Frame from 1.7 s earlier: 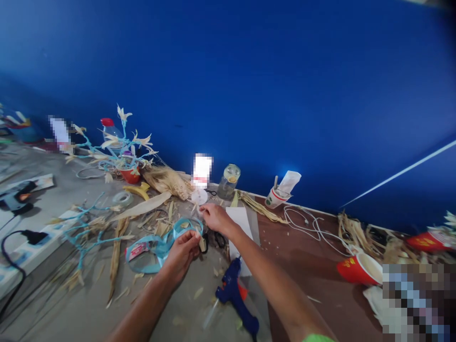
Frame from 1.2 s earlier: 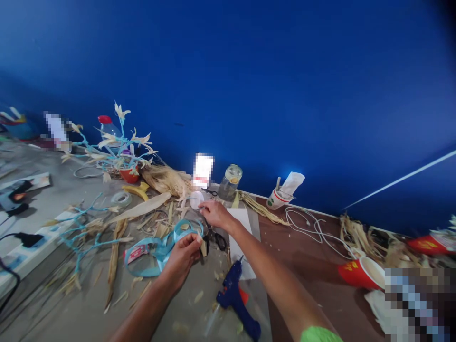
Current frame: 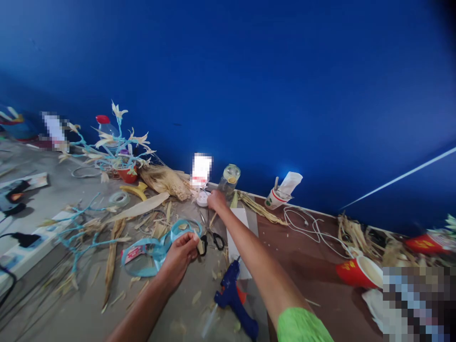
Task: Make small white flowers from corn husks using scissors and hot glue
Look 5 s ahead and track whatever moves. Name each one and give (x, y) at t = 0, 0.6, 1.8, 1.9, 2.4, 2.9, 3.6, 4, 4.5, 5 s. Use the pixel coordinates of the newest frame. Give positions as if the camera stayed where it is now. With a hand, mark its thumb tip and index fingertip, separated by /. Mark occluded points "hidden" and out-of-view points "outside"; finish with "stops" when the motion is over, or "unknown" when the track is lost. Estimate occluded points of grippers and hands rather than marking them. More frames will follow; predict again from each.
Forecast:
small corn husk flower: (199, 242) (197, 246) (193, 307) (194, 291) (198, 242) (202, 230) (202, 234) (210, 243) (215, 241) (213, 240)
light blue ribbon: (158, 250) (158, 250) (170, 227) (171, 227) (175, 222) stops
left hand: (199, 236)/(197, 245) (197, 234)/(193, 240) (196, 293)/(195, 294) (198, 275)/(196, 278) (201, 235)/(196, 238) (203, 237)/(201, 237) (205, 241)/(201, 245) (214, 253)/(211, 255) (209, 251)/(213, 244) (211, 248)/(210, 247)
right hand: (209, 198)/(208, 198) (216, 205)/(212, 205) (185, 213)/(180, 208) (189, 212)/(183, 207) (202, 240)/(202, 242) (203, 232)/(203, 236) (231, 273)/(228, 269) (212, 244)/(211, 248) (220, 233)/(219, 241) (218, 233)/(217, 240)

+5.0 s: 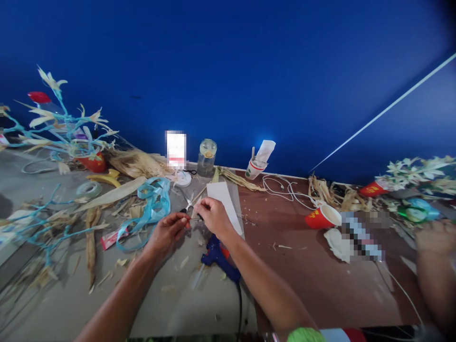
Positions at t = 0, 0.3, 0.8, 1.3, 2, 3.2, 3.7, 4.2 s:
blue hot glue gun: (214, 254) (214, 254) (214, 254) (214, 254) (215, 251) (204, 235) stops
small corn husk flower: (192, 212) (194, 215) (191, 210) (188, 207) (184, 204) stops
right hand: (196, 205)/(196, 212) (196, 205)/(197, 212) (193, 207)/(194, 213) (201, 212)/(201, 215) (220, 271)/(219, 247) (202, 248)/(202, 244) stops

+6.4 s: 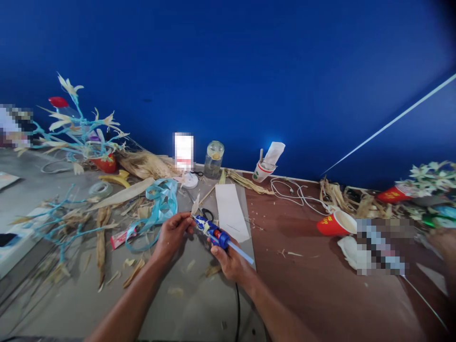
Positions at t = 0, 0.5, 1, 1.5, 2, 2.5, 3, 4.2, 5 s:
blue hot glue gun: (213, 234) (214, 232) (213, 233) (215, 230) (215, 232) (217, 231) (211, 237) (234, 238) (233, 229)
right hand: (213, 246)/(210, 242) (214, 245)/(210, 240) (214, 245)/(211, 241) (214, 243)/(211, 239) (215, 244)/(210, 239) (216, 244)/(211, 239) (210, 255)/(211, 245) (237, 246)/(237, 237) (214, 218)/(211, 214)

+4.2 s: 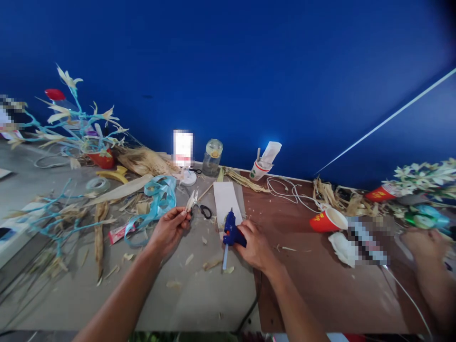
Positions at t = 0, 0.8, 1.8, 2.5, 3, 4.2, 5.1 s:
blue hot glue gun: (232, 233) (232, 223) stops
small corn husk flower: (190, 202) (194, 203) (200, 206) (196, 202) (197, 200) (181, 193) (184, 195)
left hand: (189, 212)/(189, 212) (193, 214)/(192, 214) (199, 222)/(199, 222) (198, 218)/(196, 220) (195, 217)/(195, 209) (183, 209)/(181, 202) (186, 209)/(184, 203)
right hand: (235, 241)/(234, 232) (213, 213)/(210, 209) (200, 208)/(201, 214) (197, 209)/(195, 216) (196, 213)/(195, 215) (201, 209)/(200, 208) (225, 214)/(220, 213)

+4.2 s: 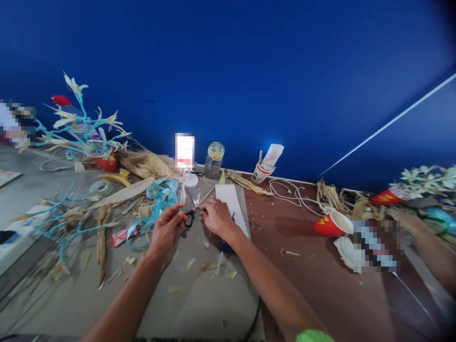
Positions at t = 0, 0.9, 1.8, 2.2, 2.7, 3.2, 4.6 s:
small corn husk flower: (182, 197) (185, 199) (189, 198) (188, 199) (189, 199) (190, 200) (193, 203)
left hand: (184, 212)/(183, 205) (187, 213)/(185, 206) (189, 214)/(188, 208) (189, 214)/(187, 208) (190, 214)/(188, 208) (190, 215)/(188, 209) (192, 217)/(192, 211)
right hand: (203, 212)/(201, 212) (227, 218)/(222, 217) (216, 258)/(217, 259) (200, 273)/(202, 276) (214, 230)/(210, 221) (214, 227)/(212, 224) (200, 218)/(201, 219)

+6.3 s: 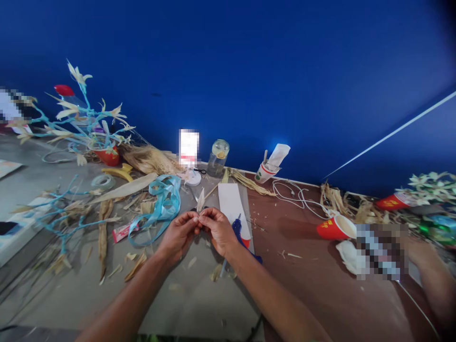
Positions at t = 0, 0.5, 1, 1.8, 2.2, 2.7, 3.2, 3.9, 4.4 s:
right hand: (199, 217)/(203, 217) (207, 216)/(203, 213) (206, 217)/(204, 218) (204, 218)/(202, 221) (203, 217)/(200, 221) (205, 218)/(202, 221) (204, 222)/(201, 223) (209, 214)/(216, 227) (207, 215)/(213, 227)

